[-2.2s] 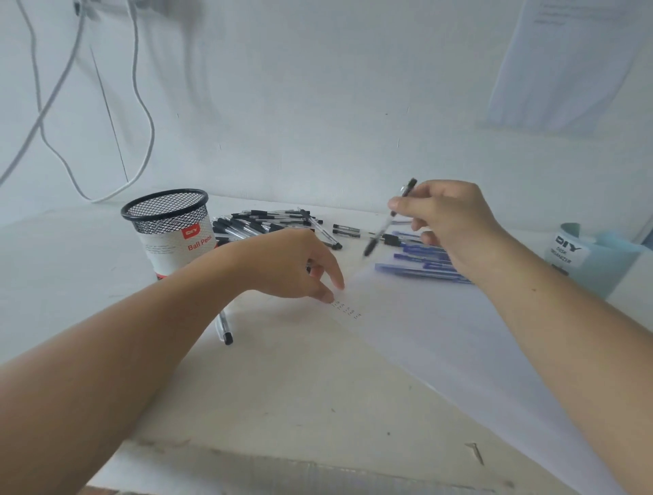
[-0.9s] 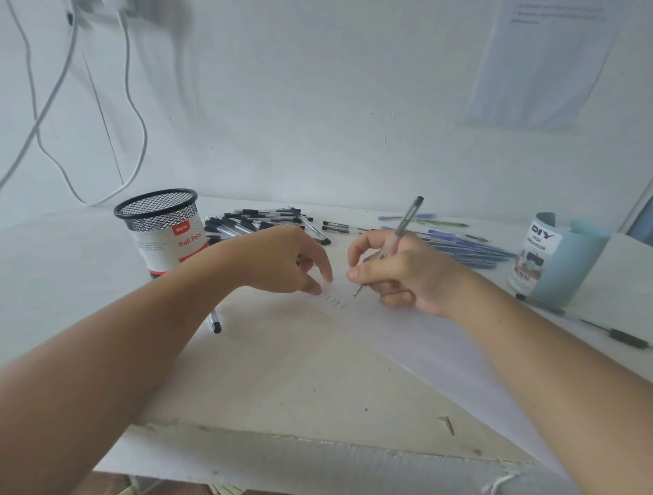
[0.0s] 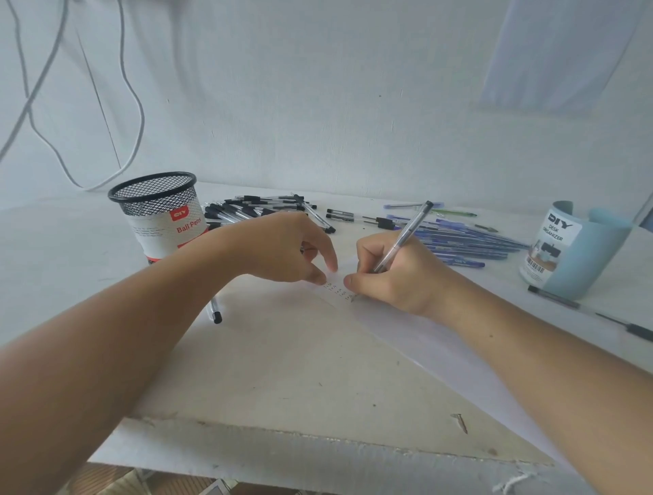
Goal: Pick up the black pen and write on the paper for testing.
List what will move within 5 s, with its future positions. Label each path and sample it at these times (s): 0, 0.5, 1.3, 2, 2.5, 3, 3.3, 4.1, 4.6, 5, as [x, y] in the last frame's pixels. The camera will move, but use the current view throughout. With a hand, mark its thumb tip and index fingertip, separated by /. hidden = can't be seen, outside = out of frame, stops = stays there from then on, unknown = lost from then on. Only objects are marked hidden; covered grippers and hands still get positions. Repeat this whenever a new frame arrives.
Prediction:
black pen with clear barrel: [392, 251] [394, 249] [396, 246] [444, 211] [393, 175] [353, 204] [354, 209] stops
black pen with clear barrel: [317, 217] [317, 217] [317, 217] [317, 217] [317, 217] [317, 217] [317, 217] [317, 217] [322, 215] [342, 179]
right hand: [345, 282]/[379, 282] [349, 281]/[378, 279] [354, 276]/[377, 275] [437, 184]/[419, 194] [396, 178]/[390, 185] [364, 205]/[351, 208] [364, 209]/[351, 209] [339, 227]/[346, 230] [345, 219]/[352, 216] [361, 156]/[366, 164]

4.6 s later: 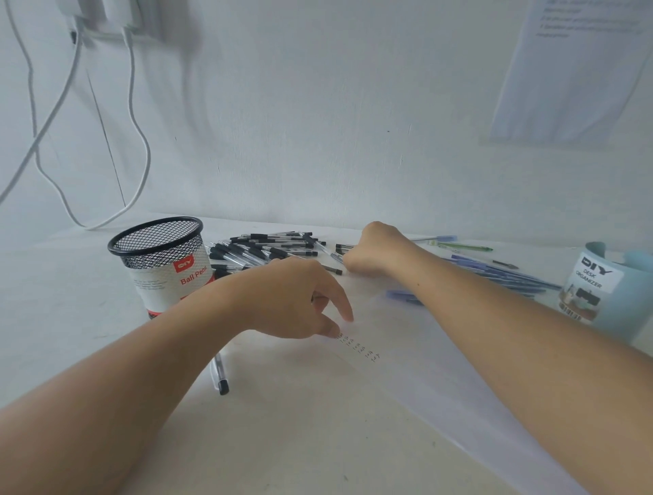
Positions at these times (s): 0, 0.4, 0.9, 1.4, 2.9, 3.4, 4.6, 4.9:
black pen with clear barrel: [334, 256] [356, 221] [409, 255] [408, 307] [440, 315] [442, 316] [464, 270] [446, 256]
right hand: [358, 260]/[366, 257] [376, 197]/[381, 206] [396, 191]/[390, 197] [403, 232]/[381, 317] [377, 340]/[415, 341] [378, 337]/[414, 337] [445, 235]/[421, 259] [428, 254]/[411, 249]

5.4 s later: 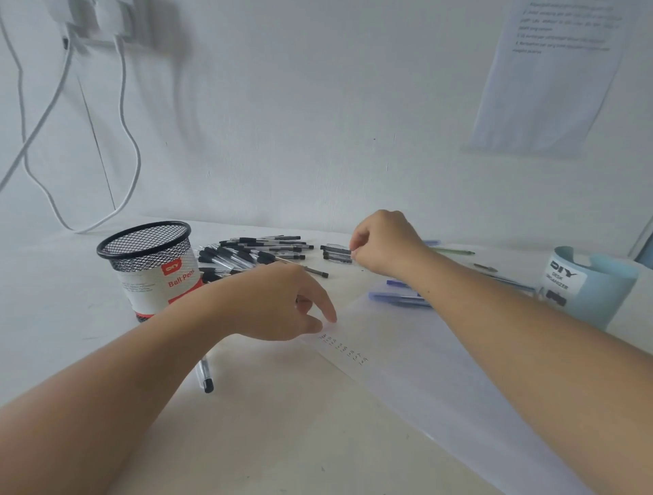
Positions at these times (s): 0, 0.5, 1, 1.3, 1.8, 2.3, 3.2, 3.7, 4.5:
black pen with clear barrel: [304, 268] [304, 268] [304, 268] [308, 267] [398, 217] [447, 282] [426, 321] stops
right hand: [362, 255]/[352, 256] [360, 264]/[354, 266] [343, 264]/[341, 266] [321, 271]/[324, 272] [398, 173]/[401, 177] [395, 213]/[405, 239] [364, 342]/[399, 344] [361, 345]/[396, 349] [363, 338]/[400, 343]

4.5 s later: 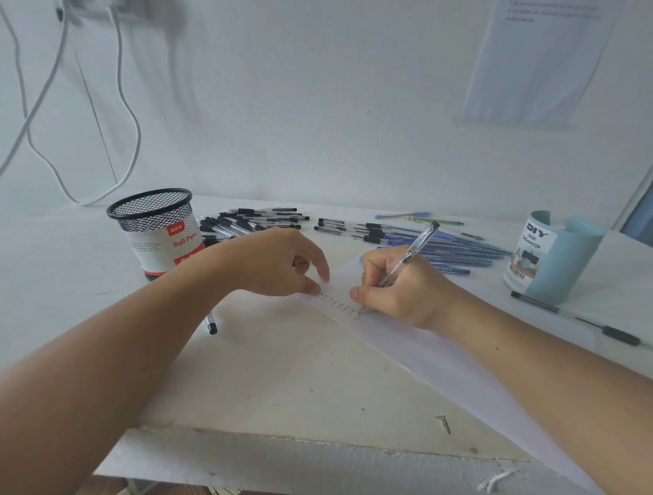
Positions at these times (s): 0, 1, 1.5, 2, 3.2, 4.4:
black pen with clear barrel: [399, 267] [412, 233] [385, 212] [350, 213] hidden [353, 217]
black pen with clear barrel: hidden hidden hidden hidden [286, 215] [383, 205]
left hand: [323, 286]/[332, 278] [324, 287]/[332, 279] [325, 288]/[333, 279] [327, 283]/[336, 271] [316, 282]/[321, 271] [313, 284]/[317, 275]
right hand: [351, 293]/[383, 293] [407, 209]/[396, 222] [394, 215]/[383, 208] [367, 208]/[356, 213] [310, 215]/[301, 219] [379, 142]/[384, 174]

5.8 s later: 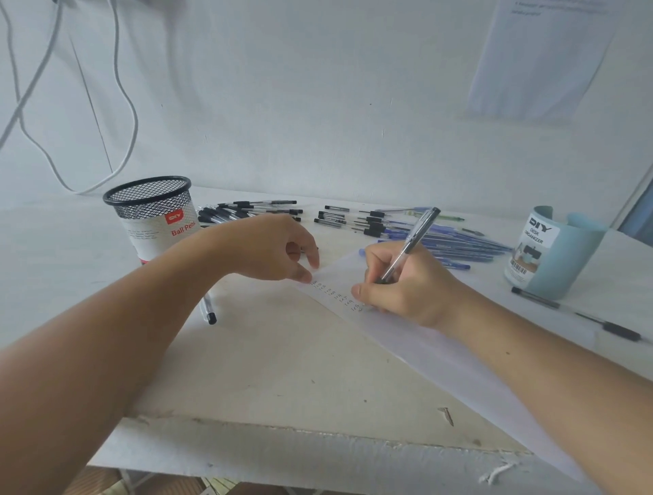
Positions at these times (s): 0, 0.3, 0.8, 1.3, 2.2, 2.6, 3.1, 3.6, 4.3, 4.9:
black pen with clear barrel: [402, 257] [400, 258] [403, 256] [402, 256] [434, 234] [355, 214] [338, 222] [342, 219] [345, 222] [347, 224]
black pen with clear barrel: hidden hidden hidden hidden hidden hidden hidden hidden [278, 209] [287, 194]
right hand: [353, 291]/[383, 290] [352, 292]/[384, 291] [355, 288]/[387, 287] [360, 288]/[388, 285] [419, 206]/[403, 204] [364, 217]/[352, 212] [352, 228]/[339, 229] [355, 220]/[346, 225] [305, 213]/[298, 212] [308, 185]/[309, 187]

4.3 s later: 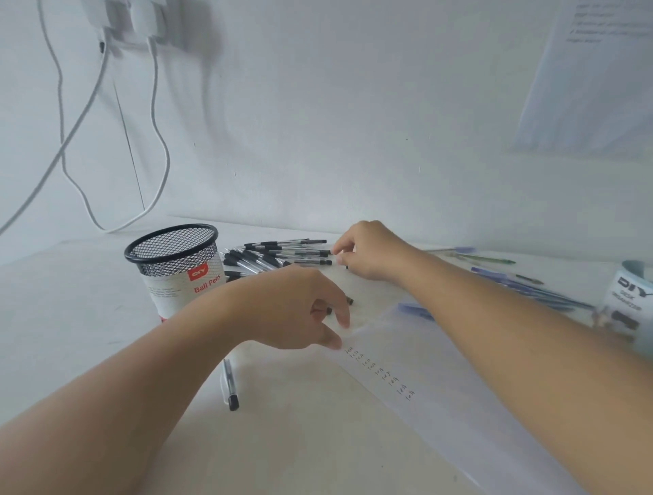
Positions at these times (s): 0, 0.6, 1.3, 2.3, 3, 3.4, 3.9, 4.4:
black pen with clear barrel: [308, 252] [319, 239] [479, 297] [467, 337] [482, 341] [479, 344] [478, 341] [476, 338]
left hand: [346, 339]/[351, 325] [347, 339]/[352, 324] [341, 339]/[348, 329] [343, 338]/[349, 327] [363, 346]/[371, 339] stops
right hand: [337, 257]/[330, 255] [343, 229]/[343, 231] [470, 218]/[471, 239] [449, 309]/[448, 334] [404, 379]/[450, 383] [404, 379]/[448, 383] [404, 376]/[450, 378] [405, 371]/[451, 375]

